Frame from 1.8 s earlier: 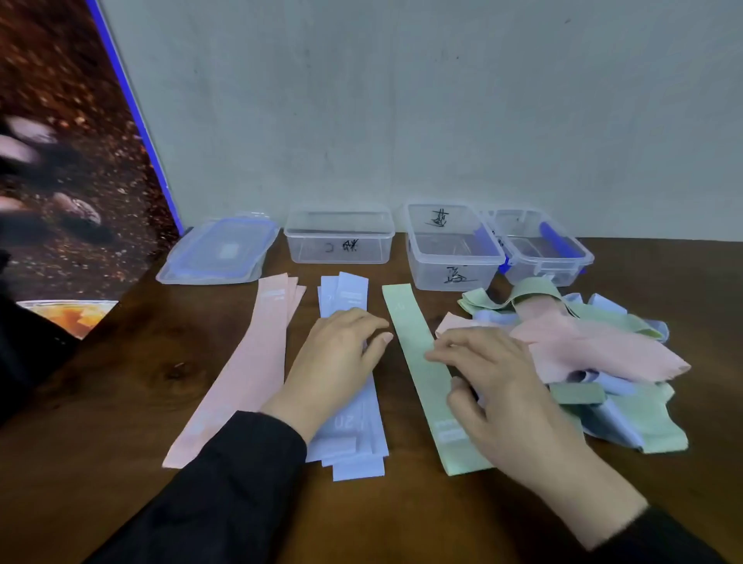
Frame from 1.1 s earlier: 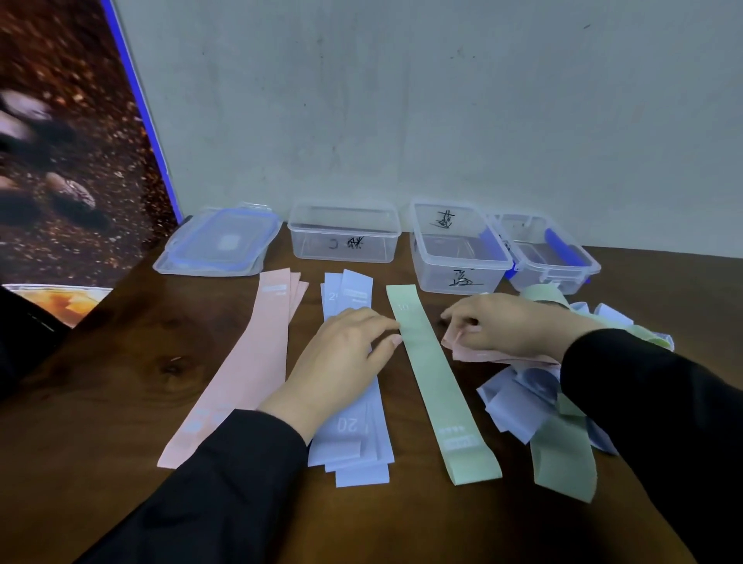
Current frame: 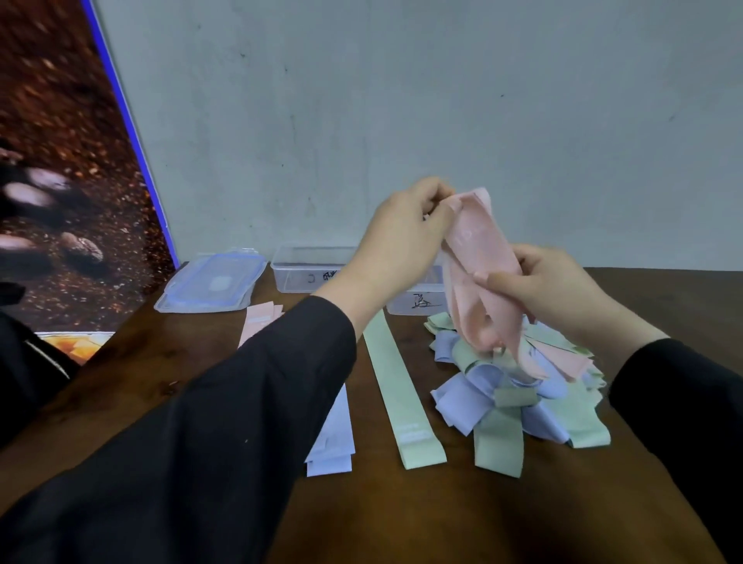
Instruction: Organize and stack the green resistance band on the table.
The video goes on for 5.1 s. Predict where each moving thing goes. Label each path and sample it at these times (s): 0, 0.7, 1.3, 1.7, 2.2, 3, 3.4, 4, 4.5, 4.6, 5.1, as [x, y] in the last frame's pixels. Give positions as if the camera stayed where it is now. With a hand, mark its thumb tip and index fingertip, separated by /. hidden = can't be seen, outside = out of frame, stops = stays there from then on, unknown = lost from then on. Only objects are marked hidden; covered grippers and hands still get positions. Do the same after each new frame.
bunch of pink resistance bands: [482, 273] [265, 243] [227, 243] [209, 310] [235, 381] [250, 370] stops
green resistance band: [491, 311] [491, 311] [491, 311] [491, 311] [491, 311] [491, 311] [491, 311] [486, 312] [473, 289] [465, 297] [413, 295]
left hand: [449, 201]/[450, 218] [251, 110]/[260, 132] [211, 127]/[225, 146] [199, 174]/[211, 190] [260, 320]/[271, 310] [422, 334]/[434, 337] [416, 337]/[428, 340] [410, 331]/[418, 329] [419, 329]/[412, 304] [436, 338]/[409, 290] [373, 301]/[378, 303]
right hand: [477, 271]/[474, 265] [283, 275]/[288, 266] [251, 289]/[258, 272] [234, 347]/[225, 335] [238, 382]/[253, 343] [416, 372]/[411, 382] [436, 355]/[424, 355] [483, 325]/[478, 300] [490, 257]/[483, 269] [472, 254]/[469, 270] [426, 284]/[428, 304]

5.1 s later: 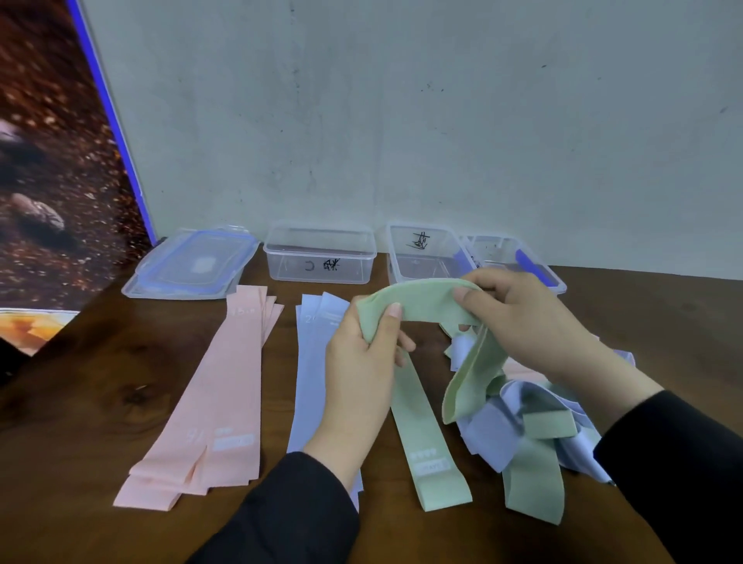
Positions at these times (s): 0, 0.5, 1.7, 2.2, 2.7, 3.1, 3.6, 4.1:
green resistance band: [453, 305] [451, 328] [403, 404] [411, 401] [405, 396] stops
pink resistance band: [506, 343] [506, 343] [506, 343] [506, 343] [506, 343] [528, 343] [565, 351] [490, 309]
left hand: [393, 304]/[399, 307] [373, 262]/[390, 285] [383, 313]/[388, 294] [397, 350]/[385, 335] [434, 345]/[429, 331] [476, 386]/[480, 377] [543, 313]/[551, 350] [455, 253]/[455, 279]
right hand: [459, 287]/[459, 311] [433, 345]/[435, 337] [413, 473]/[428, 420] [415, 474]/[408, 467] [459, 448]/[436, 437] [545, 375]/[526, 352] [543, 337]/[538, 340] [488, 320]/[480, 312]

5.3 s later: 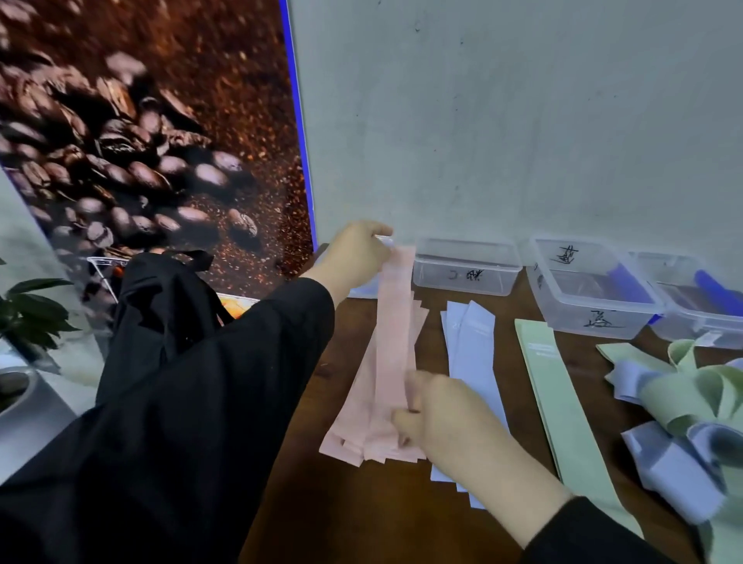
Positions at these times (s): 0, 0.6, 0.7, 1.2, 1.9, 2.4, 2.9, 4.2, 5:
pink resistance band: [394, 343] [397, 388] [393, 401] [403, 367] stops
blue resistance band: [714, 440] [714, 440] [714, 440] [714, 440] [669, 433] [695, 417] [719, 332] [485, 390] [487, 388]
left hand: [383, 248]/[391, 235] [417, 357]/[397, 327] [408, 359]/[399, 327] [498, 332]/[482, 305] [700, 454]/[686, 419] [701, 408]/[723, 398] [707, 252]/[733, 255] [467, 326]/[475, 314] [526, 352]/[526, 341]
right hand: [392, 403]/[395, 389] [387, 413]/[377, 386] [398, 409]/[387, 382] [567, 407]/[548, 395] outside outside outside [483, 447]/[491, 410] [560, 425]/[542, 409]

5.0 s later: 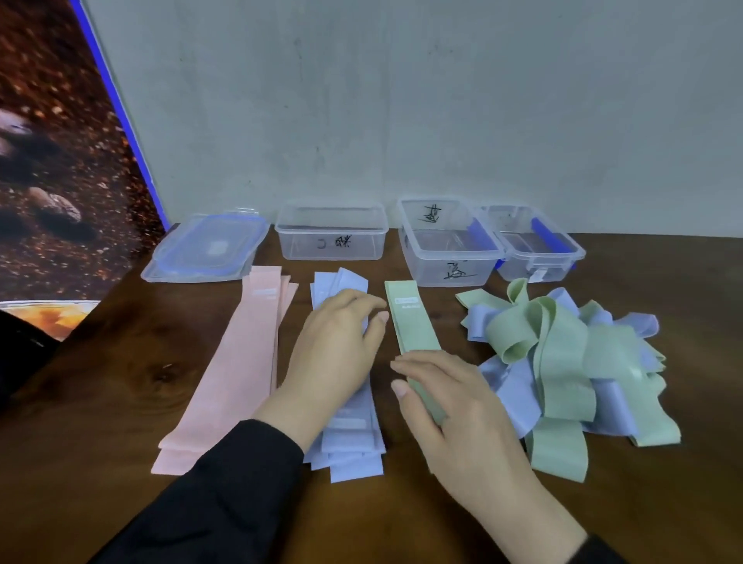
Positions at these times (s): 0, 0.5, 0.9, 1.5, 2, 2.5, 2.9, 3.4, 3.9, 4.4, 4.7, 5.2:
green resistance band: [557, 347] [560, 345] [543, 326] [483, 347] [486, 315] [509, 286] [475, 260] [436, 368] [442, 383] [439, 370] stops
bunch of blue resistance bands: [511, 390] [511, 390] [511, 390] [511, 390] [511, 390] [511, 390] [511, 390] [511, 390] [511, 390] [540, 366] [547, 365] [544, 370]
left hand: [381, 312]/[384, 301] [477, 367]/[479, 350] [475, 352]/[485, 347] [452, 341]/[478, 328] [473, 267]/[477, 273] [514, 170]/[505, 182] [454, 81]/[442, 90] [428, 288]/[417, 265] [455, 333]/[451, 326] [497, 372]/[498, 369] [522, 395]/[515, 376] [517, 382]/[508, 388]
right hand: [402, 380]/[393, 367] [567, 435]/[561, 411] [577, 333]/[570, 342] [484, 367]/[487, 320] [484, 322]/[500, 333] [475, 333]/[464, 322] [478, 368]/[461, 358] [449, 412]/[451, 409] [488, 405]/[468, 394] [513, 419]/[520, 387] [535, 399]/[526, 397] [548, 394]/[533, 381]

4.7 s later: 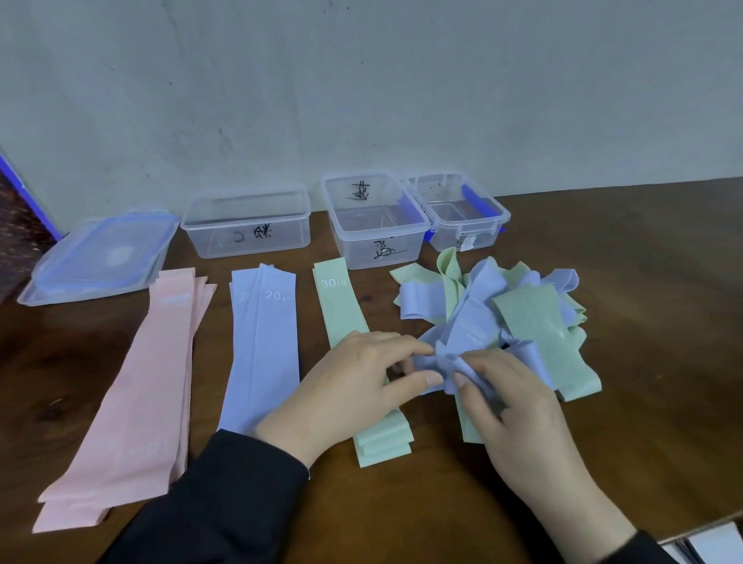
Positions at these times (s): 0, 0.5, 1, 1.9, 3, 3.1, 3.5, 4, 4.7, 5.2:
bunch of blue resistance bands: [464, 337] [461, 343] [455, 349] [565, 287] [231, 395] [239, 407] [241, 403] [289, 453] stops
green resistance band: [546, 334] [546, 334] [546, 334] [546, 334] [546, 334] [546, 334] [546, 334] [546, 334] [533, 320] [542, 343]
left hand: [440, 372]/[438, 353] [434, 360]/[432, 366] [416, 341]/[422, 345] [493, 142]/[489, 164] [243, 289]/[246, 266] [271, 330]/[269, 308] [299, 356]/[282, 321] [392, 294]/[388, 272] [473, 319]/[467, 305] [498, 333]/[497, 306]
right hand: [457, 373]/[449, 373] [465, 368]/[454, 355] [495, 329]/[484, 314] [482, 271]/[478, 286] [261, 467]/[276, 450] [267, 461]/[279, 449] [254, 472]/[264, 467] [420, 354]/[410, 340] [543, 356]/[536, 311] [550, 328]/[551, 293]

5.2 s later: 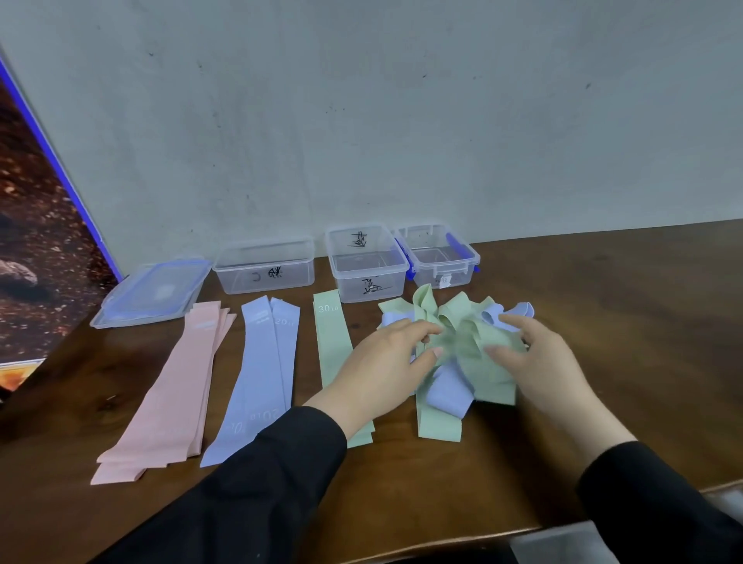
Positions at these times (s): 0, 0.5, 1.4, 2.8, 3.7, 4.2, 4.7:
green resistance band: [485, 358] [455, 328] [385, 293] [333, 359] [329, 336] stops
blue resistance band: [450, 390] [450, 390] [450, 390] [450, 390] [478, 339] [483, 321] [377, 254]
left hand: [437, 344]/[442, 326] [454, 337]/[448, 286] [366, 185]/[366, 189] [345, 316]/[339, 311] [457, 353]/[459, 318] [469, 287]/[459, 292] [321, 113]/[311, 130]
right hand: [492, 346]/[495, 318] [469, 295]/[447, 305] [403, 271]/[396, 268] [344, 380]/[345, 367] [492, 317]/[491, 353] [502, 296]/[485, 301] [387, 258]/[399, 292]

